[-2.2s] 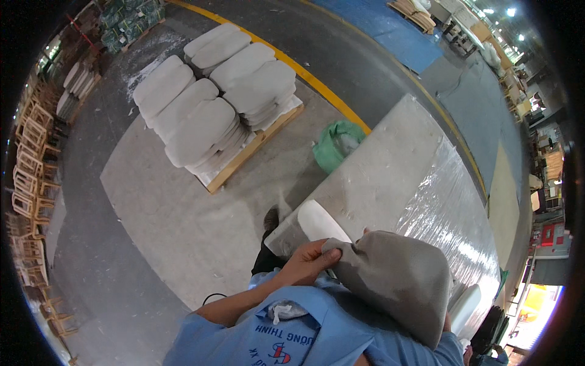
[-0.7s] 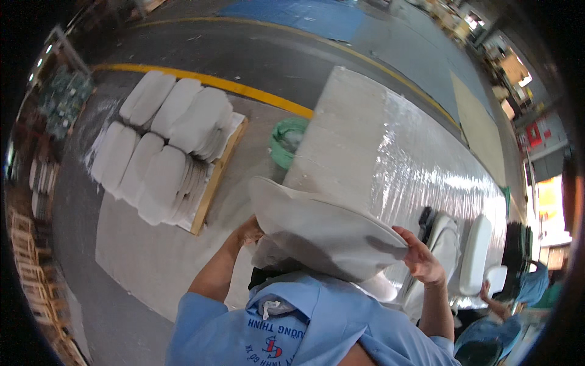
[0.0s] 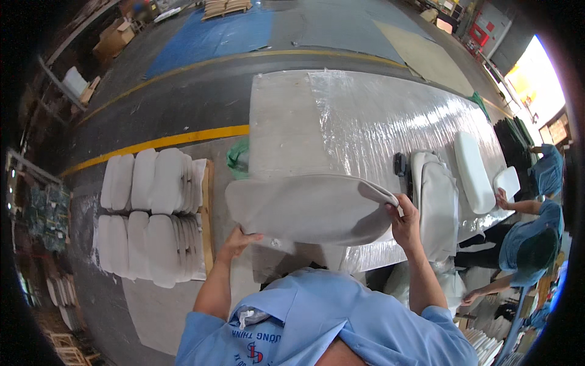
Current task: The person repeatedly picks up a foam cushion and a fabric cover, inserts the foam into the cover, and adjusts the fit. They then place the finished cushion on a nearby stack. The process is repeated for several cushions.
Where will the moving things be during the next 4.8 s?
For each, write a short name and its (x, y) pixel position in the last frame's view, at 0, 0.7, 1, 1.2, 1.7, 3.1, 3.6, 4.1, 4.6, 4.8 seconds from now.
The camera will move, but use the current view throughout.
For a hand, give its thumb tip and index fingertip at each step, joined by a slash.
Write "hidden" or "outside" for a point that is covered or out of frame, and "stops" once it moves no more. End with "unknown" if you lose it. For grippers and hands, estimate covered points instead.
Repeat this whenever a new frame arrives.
grey fabric cushion cover: (309, 209) (307, 214) (289, 228) (270, 240) (266, 247) (280, 284) (279, 288) (275, 276) (275, 267) (279, 271)
white foam cushion: (339, 262) (339, 262) (339, 262) (339, 262) (331, 290) (326, 314) (325, 307) stops
left hand: (264, 237)/(254, 224) (256, 235)/(256, 225) (237, 213)/(241, 203) (226, 208)/(231, 199) (212, 209)/(220, 206) (294, 300)/(303, 310) (309, 307)/(307, 303) (292, 306)/(291, 299) (299, 301)/(304, 289) (299, 300)/(306, 287)
right hand: (387, 205)/(388, 200) (370, 237)/(378, 225) (342, 278)/(356, 267) (324, 301)/(342, 292) (307, 305)/(325, 294) (274, 308)/(278, 297) (302, 314)/(308, 320) (288, 306)/(301, 297) (295, 299)/(294, 295) (297, 305)/(295, 300)

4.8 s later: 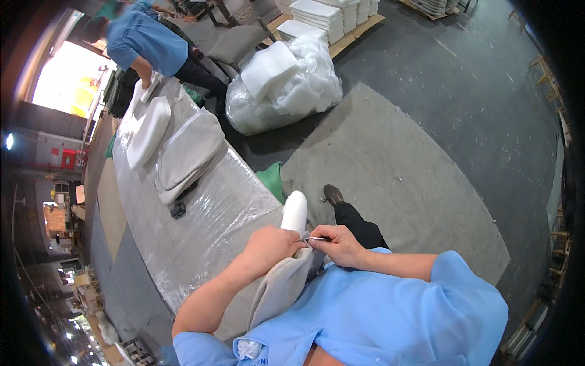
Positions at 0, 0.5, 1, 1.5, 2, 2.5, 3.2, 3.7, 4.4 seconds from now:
grey fabric cushion cover: (283, 284) (274, 273) (273, 257) (279, 240) (285, 241) (294, 246) (292, 253) (318, 239) (321, 238)
white foam cushion: (294, 214) (295, 206) (294, 190) hidden hidden hidden hidden hidden hidden
left hand: (302, 247)/(290, 246) (296, 227)/(304, 209) (298, 208)/(298, 198) (303, 196)/(300, 198) (309, 197)/(308, 201) (308, 203)/(309, 208) (310, 201)/(305, 207) (319, 188)/(319, 200) (310, 195)/(314, 197)
right hand: (312, 242)/(310, 245) (306, 229)/(310, 225) (303, 206)/(301, 208) (307, 192)/(306, 200) (314, 195)/(311, 207) (314, 205)/(310, 215) (320, 191)/(313, 204) (321, 185)/(310, 197) (318, 188)/(310, 203)

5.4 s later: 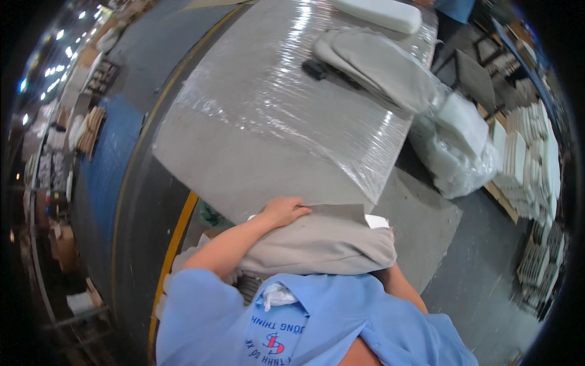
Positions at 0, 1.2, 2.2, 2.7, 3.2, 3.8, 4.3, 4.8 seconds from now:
grey fabric cushion cover: (315, 245) (295, 239) (332, 216) (310, 243) (322, 261) (330, 274) stops
white foam cushion: (376, 222) (250, 228) (333, 224) (369, 221) (358, 227) (352, 232) stops
left hand: (310, 214)/(300, 209) (291, 231)/(293, 222) (343, 189)/(339, 188) (324, 220)/(319, 216) (342, 235)/(334, 236) (343, 246)/(339, 246) (347, 247)/(343, 250) (348, 247)/(343, 250)
right hand: (383, 230)/(372, 228) (323, 273)/(308, 226) (335, 255)/(338, 233) (383, 254)/(380, 255) (369, 237)/(366, 235) (371, 236)/(371, 238) (363, 240)/(362, 239) (365, 241)/(365, 240)

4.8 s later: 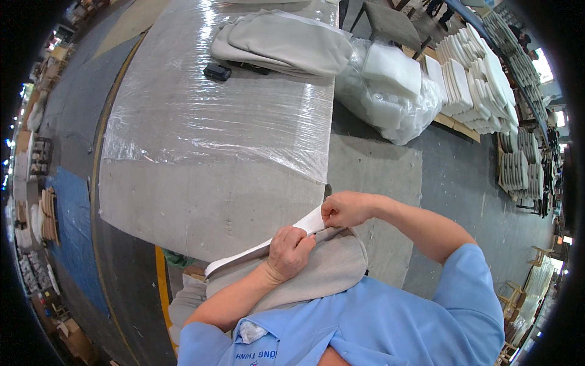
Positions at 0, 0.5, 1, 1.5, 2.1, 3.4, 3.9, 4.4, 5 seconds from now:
grey fabric cushion cover: (306, 273) (294, 263) (282, 247) (294, 241) (309, 258) (300, 239) (298, 233) (316, 239) (323, 246)
white foam cushion: (306, 223) (303, 216) (320, 203) (329, 197) (327, 213) (324, 206) (323, 204) (337, 205) (340, 203)
left hand: (312, 240)/(308, 245) (306, 228)/(295, 226) (293, 213)/(297, 216) (307, 208)/(308, 214) (317, 208)/(312, 213) (320, 193)/(317, 198) (319, 191)/(315, 195) (327, 202)/(325, 200) (340, 202)/(336, 202)
right hand: (328, 225)/(329, 224) (314, 211)/(316, 210) (329, 214)/(318, 213) (345, 202)/(331, 209) (333, 214)/(315, 216) (324, 213)/(321, 213) (310, 228)/(305, 225) (347, 208)/(342, 204) (343, 206)/(340, 209)

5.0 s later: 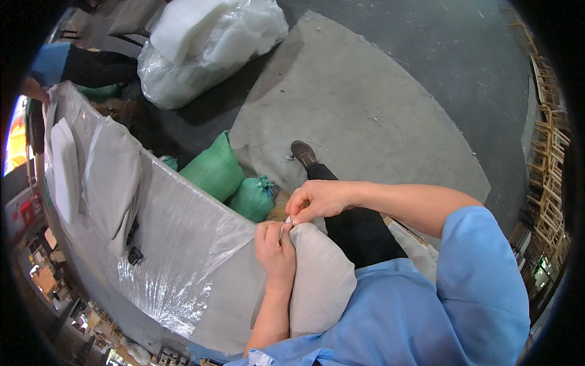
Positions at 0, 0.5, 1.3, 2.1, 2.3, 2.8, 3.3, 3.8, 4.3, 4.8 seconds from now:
grey fabric cushion cover: (318, 280) (311, 275) (297, 275) (295, 274) (297, 274) (303, 273) (296, 276) (294, 276) (302, 276) (305, 276)
left hand: (287, 223)/(285, 227) (285, 212)/(281, 224) (269, 229)/(285, 220) (274, 221)/(289, 200) (278, 216)/(292, 195) (263, 221)/(255, 196) (260, 235)/(267, 222) (274, 229)/(284, 224) (287, 226)/(298, 216) (286, 229)/(293, 220)
right hand: (293, 224)/(297, 222) (292, 215)/(293, 218) (278, 221)/(282, 224) (306, 199)/(293, 193) (308, 197)/(296, 188) (295, 194)/(281, 210) (301, 194)/(290, 202) (288, 214)/(286, 226) (277, 220)/(271, 225) (282, 221)/(280, 223)

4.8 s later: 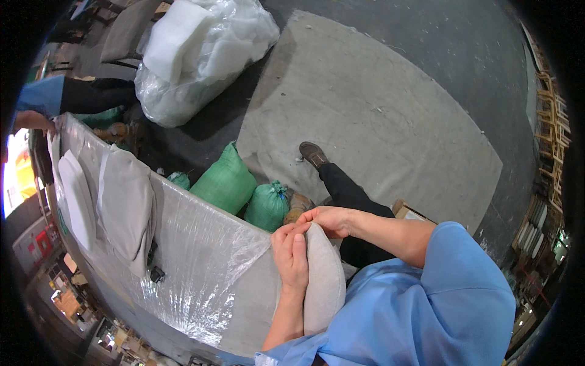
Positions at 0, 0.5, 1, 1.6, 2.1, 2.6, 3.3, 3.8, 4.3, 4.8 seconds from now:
grey fabric cushion cover: (324, 279) (329, 287) (301, 320) (240, 348) (298, 305) (304, 290) (300, 292) (304, 283) (323, 268) (323, 268)
left hand: (300, 236)/(306, 226) (321, 223)/(327, 217) (276, 344)/(277, 339) (233, 351)/(222, 330) (292, 299)/(287, 281) (280, 211)/(288, 221) (304, 227)/(293, 229) (296, 217)/(294, 228) (317, 202)/(314, 213) (311, 207)/(308, 217)
right hand: (296, 227)/(295, 228) (326, 190)/(321, 189) (348, 304)/(313, 315) outside/(252, 358) (292, 279)/(290, 251) (312, 239)/(305, 242) (303, 221)/(295, 232) (303, 217)/(298, 229) (320, 201)/(313, 212) (316, 202)/(311, 215)

